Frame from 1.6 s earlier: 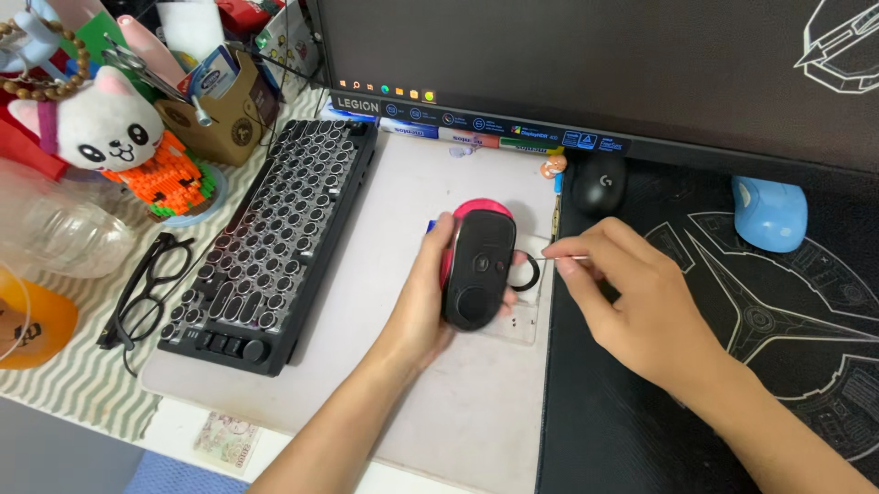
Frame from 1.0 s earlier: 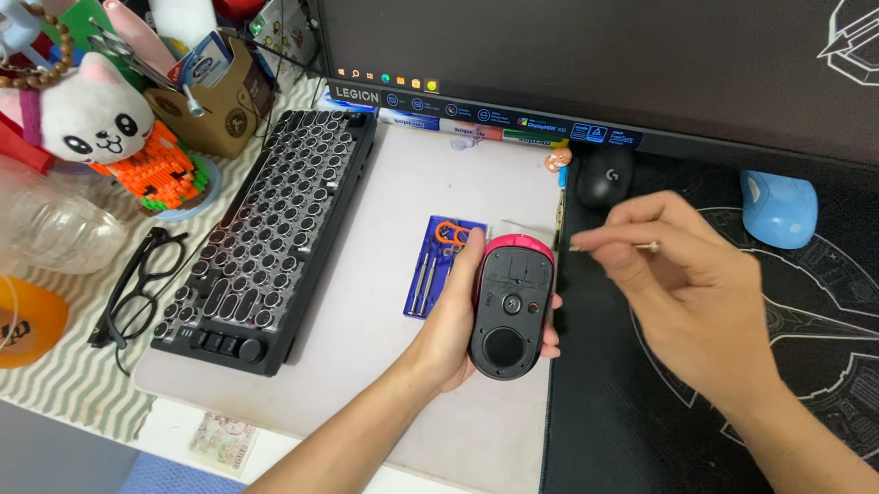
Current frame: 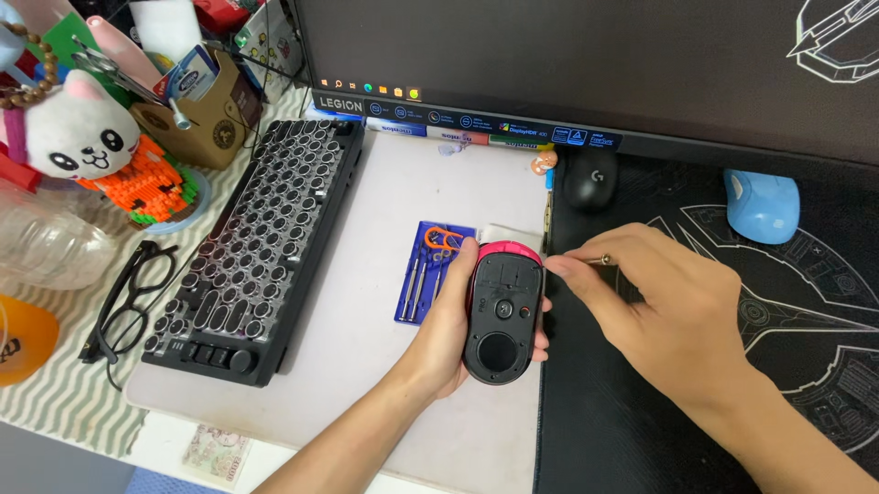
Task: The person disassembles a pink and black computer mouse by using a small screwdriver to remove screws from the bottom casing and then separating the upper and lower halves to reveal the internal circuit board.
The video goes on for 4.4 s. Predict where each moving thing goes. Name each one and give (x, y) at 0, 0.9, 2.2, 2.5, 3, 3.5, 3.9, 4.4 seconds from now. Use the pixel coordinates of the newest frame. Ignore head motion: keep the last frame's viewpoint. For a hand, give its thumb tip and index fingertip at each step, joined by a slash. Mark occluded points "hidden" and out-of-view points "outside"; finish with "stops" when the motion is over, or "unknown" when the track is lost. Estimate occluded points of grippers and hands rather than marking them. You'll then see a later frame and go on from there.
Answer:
pink computer mouse shell: (501, 305) (494, 301) (494, 304) (497, 305) (485, 323) (478, 351) (478, 354) (475, 340)
black mouse base with circuit board: (503, 316) (492, 312) (494, 314) (497, 316) (484, 335) (480, 365) (478, 363) (481, 347)
small metal screwdriver: (577, 261) (542, 268) (541, 273) (541, 275) (527, 295) (515, 315) (517, 312) (520, 308)
left hand: (467, 240)/(547, 289) (458, 236)/(527, 289) (456, 239)/(523, 296) (461, 243)/(519, 310) (455, 254)/(495, 310) (449, 284)/(482, 320) (453, 288)/(475, 306) (461, 280)/(471, 307)
right hand: (557, 257)/(574, 266) (571, 285)/(538, 270) (555, 281)/(558, 293) (554, 284)/(568, 301) (565, 314)/(519, 310) (521, 325)/(541, 331) (510, 322)/(538, 320) (528, 317)/(525, 314)

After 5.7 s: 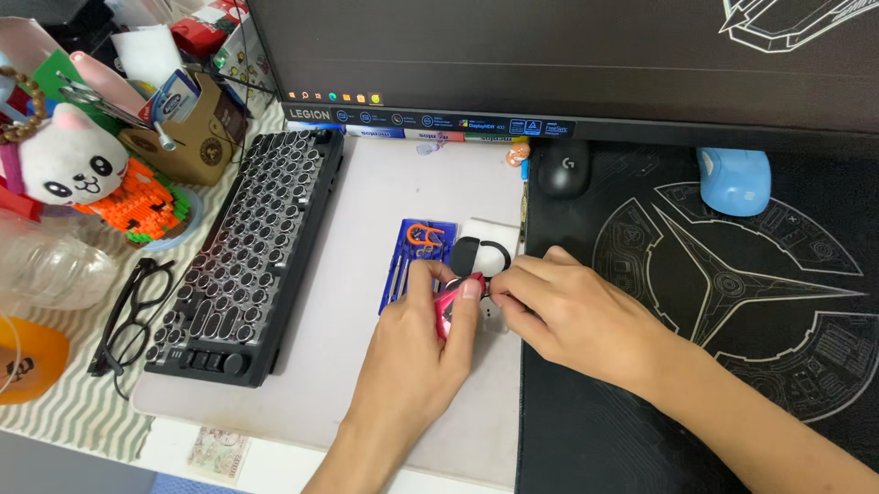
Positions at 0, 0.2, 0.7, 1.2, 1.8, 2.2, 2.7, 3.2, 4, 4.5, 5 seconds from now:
pink computer mouse shell: (450, 305) (445, 303) (442, 329) (467, 343) (473, 344) (474, 347) (475, 347) (473, 349) (462, 346) (456, 330) (463, 289)
black mouse base with circuit board: hidden hidden (443, 337) (469, 352) (476, 355) (476, 358) (477, 357) (477, 364) (464, 357) (460, 350) (468, 305)
small metal screwdriver: hidden hidden (538, 255) (532, 290) (511, 305) (514, 311) (486, 313) (484, 309) (480, 305) (475, 305) (512, 281)
left hand: (470, 286)/(456, 288) (464, 282)/(451, 288) (394, 270)/(482, 294) (419, 287)/(507, 306) (420, 290)/(514, 309) (414, 292)/(509, 314) (416, 297)/(499, 299) (420, 309)/(467, 273) (420, 307)/(445, 268) (421, 304)/(437, 264) (441, 280)/(439, 256)
right hand: (500, 299)/(498, 299) (503, 299)/(503, 300) (534, 266)/(541, 265) (523, 302)/(502, 291) (496, 303)/(507, 314) (497, 306)/(514, 320) (500, 322)/(519, 332) (498, 324)/(524, 325) (496, 315)/(505, 318) (496, 315)/(485, 307) (499, 291)/(497, 289)

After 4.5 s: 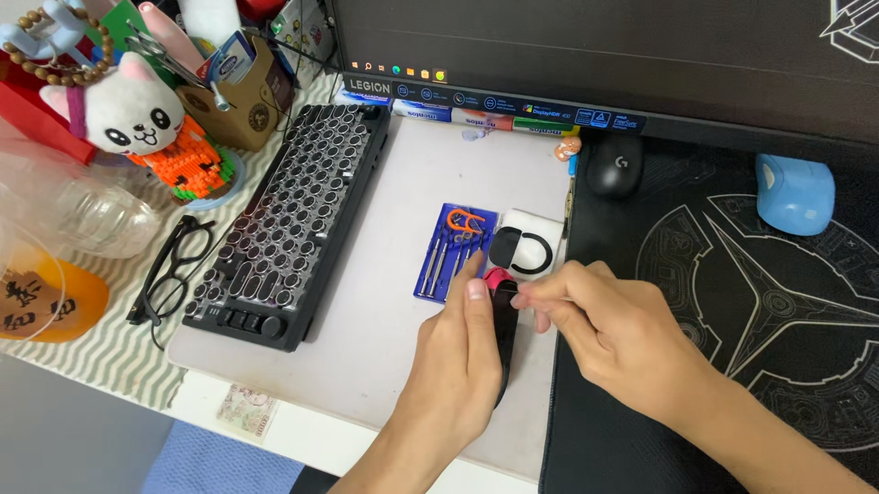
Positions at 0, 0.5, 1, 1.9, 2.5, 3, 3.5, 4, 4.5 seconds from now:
pink computer mouse shell: (501, 316) (511, 276) (519, 265) (507, 329) (514, 334) (510, 314) (523, 285) (466, 289) (482, 320)
black mouse base with circuit board: (504, 336) (515, 293) (512, 309) (506, 338) (516, 346) (515, 341) (489, 318) (465, 297) (485, 331)
small metal screwdriver: (522, 294) (561, 273) (569, 275) (613, 247) (581, 266) (579, 268) (587, 260) (587, 241) (592, 294)
left hand: (473, 285)/(484, 248) (493, 264)/(486, 241) (506, 259)/(501, 246) (503, 297)/(527, 289) (527, 299)/(541, 260) (523, 311)/(534, 251) (531, 300)/(525, 228) (454, 257)/(484, 245) (437, 284)/(525, 295)
right hand: (542, 306)/(531, 297) (546, 282)/(544, 280) (544, 290)/(532, 281) (589, 245)/(572, 255) (561, 265)/(552, 277) (556, 267)/(550, 276) (555, 270)/(553, 270) (570, 257)/(597, 296) (592, 312)/(603, 286)

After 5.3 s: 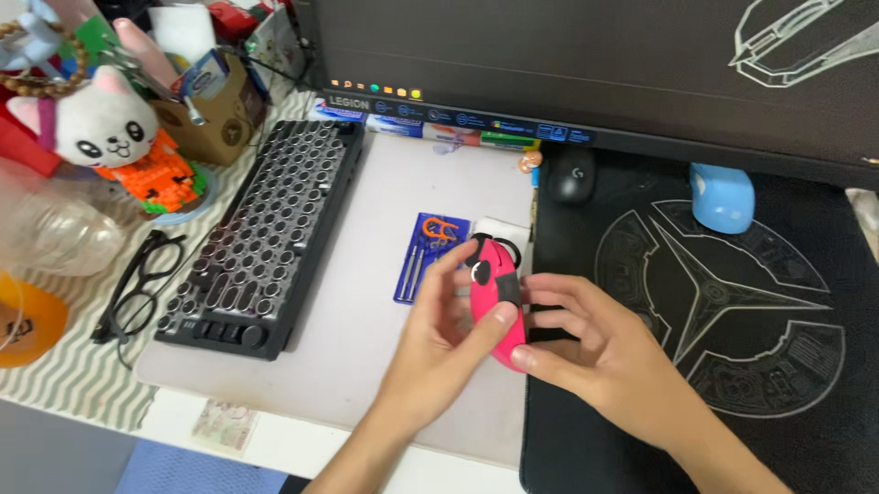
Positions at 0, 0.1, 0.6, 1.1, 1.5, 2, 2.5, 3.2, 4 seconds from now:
pink computer mouse shell: (497, 302) (500, 306) (498, 312) (504, 319) (449, 295) (494, 301) (509, 302) (501, 335) (479, 306)
black mouse base with circuit board: hidden hidden hidden hidden (476, 307) (522, 302) (549, 311) (558, 334) (532, 360)
left hand: (503, 312)/(477, 242) (506, 316)/(481, 245) (501, 315)/(494, 258) (508, 321)/(498, 268) (435, 270)/(484, 261) (514, 333)/(492, 259) (518, 341)/(486, 258) (519, 349)/(504, 286) (520, 354)/(466, 260)
right hand: (521, 362)/(523, 289) (527, 365)/(525, 292) (528, 367)/(523, 283) (531, 362)/(534, 286) (561, 320)/(539, 300) (508, 372)/(531, 269) (532, 352)/(555, 249) (565, 339)/(571, 307) (556, 356)/(549, 360)

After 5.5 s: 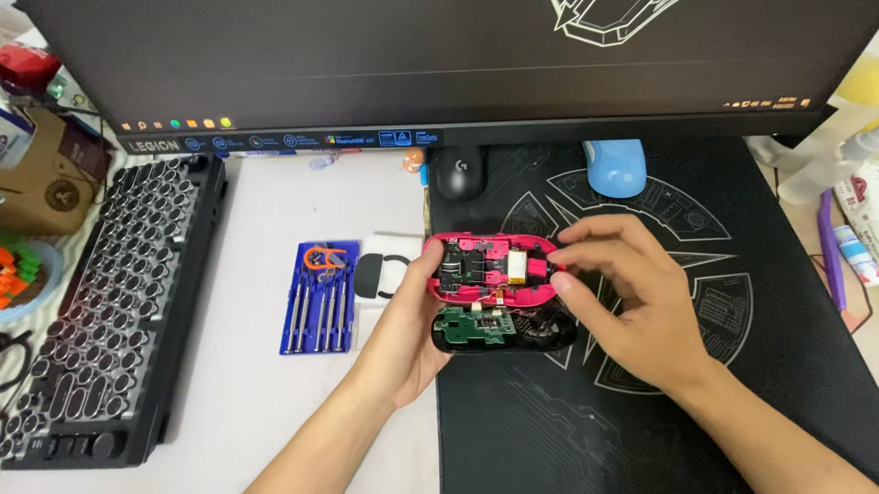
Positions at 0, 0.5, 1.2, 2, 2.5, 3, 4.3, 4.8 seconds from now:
pink computer mouse shell: (494, 269) (498, 279) (505, 303) (495, 306) (485, 290) (484, 271) (496, 281) (504, 289)
black mouse base with circuit board: (503, 328) (502, 350) (503, 374) (500, 382) (492, 366) (496, 342) (501, 363) (497, 363)
small battery with yellow tape and wires: (516, 266) (522, 280) (522, 310) (520, 319) (526, 305) (544, 334) (518, 391) (518, 391)
left hand: (440, 245)/(492, 246) (448, 250)/(489, 253) (474, 271)/(506, 284) (470, 278)/(498, 274) (448, 261)/(483, 273) (475, 312)/(474, 260) (497, 332)/(476, 240) (504, 338)/(481, 237)
right hand: (557, 280)/(551, 261) (562, 280)/(552, 263) (594, 329)/(517, 287) (549, 290)/(531, 299) (572, 292)/(549, 297) (547, 351)/(552, 349) (511, 339)/(507, 338) (514, 342)/(521, 352)

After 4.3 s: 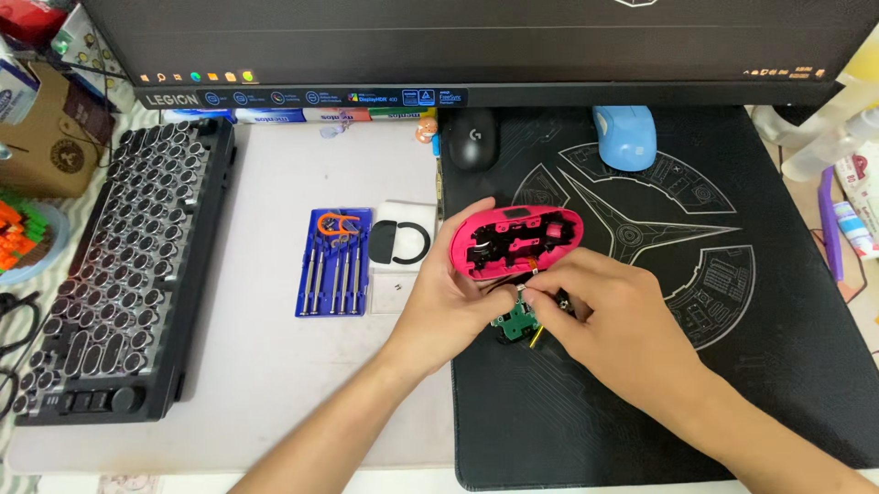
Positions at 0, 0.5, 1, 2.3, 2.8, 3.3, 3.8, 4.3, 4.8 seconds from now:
pink computer mouse shell: (516, 242) (526, 247) (530, 251) (537, 266) (518, 246) (526, 271) (529, 300) (524, 305) (524, 305)
black mouse base with circuit board: (522, 318) (520, 317) (520, 319) (527, 325) (531, 304) (537, 345) (533, 367) stops
small battery with yellow tape and wires: (540, 333) (540, 333) (540, 333) (540, 333) (562, 332) (650, 252) (600, 252) (608, 248) (434, 168)
left hand: (517, 291)/(497, 202) (525, 294)/(504, 197) (525, 298)/(504, 196) (528, 308)/(504, 203) (518, 290)/(495, 199) (517, 251)/(534, 245) (536, 287)/(548, 269) (514, 306)/(512, 250) (327, 226)/(330, 185)
right hand: (531, 297)/(526, 297) (533, 300)/(540, 310) (537, 303)/(539, 313) (543, 310)/(538, 320) (563, 301)/(563, 318) (638, 207)/(630, 216) (595, 220)/(579, 216) (602, 274)/(594, 242) (441, 192)/(440, 170)

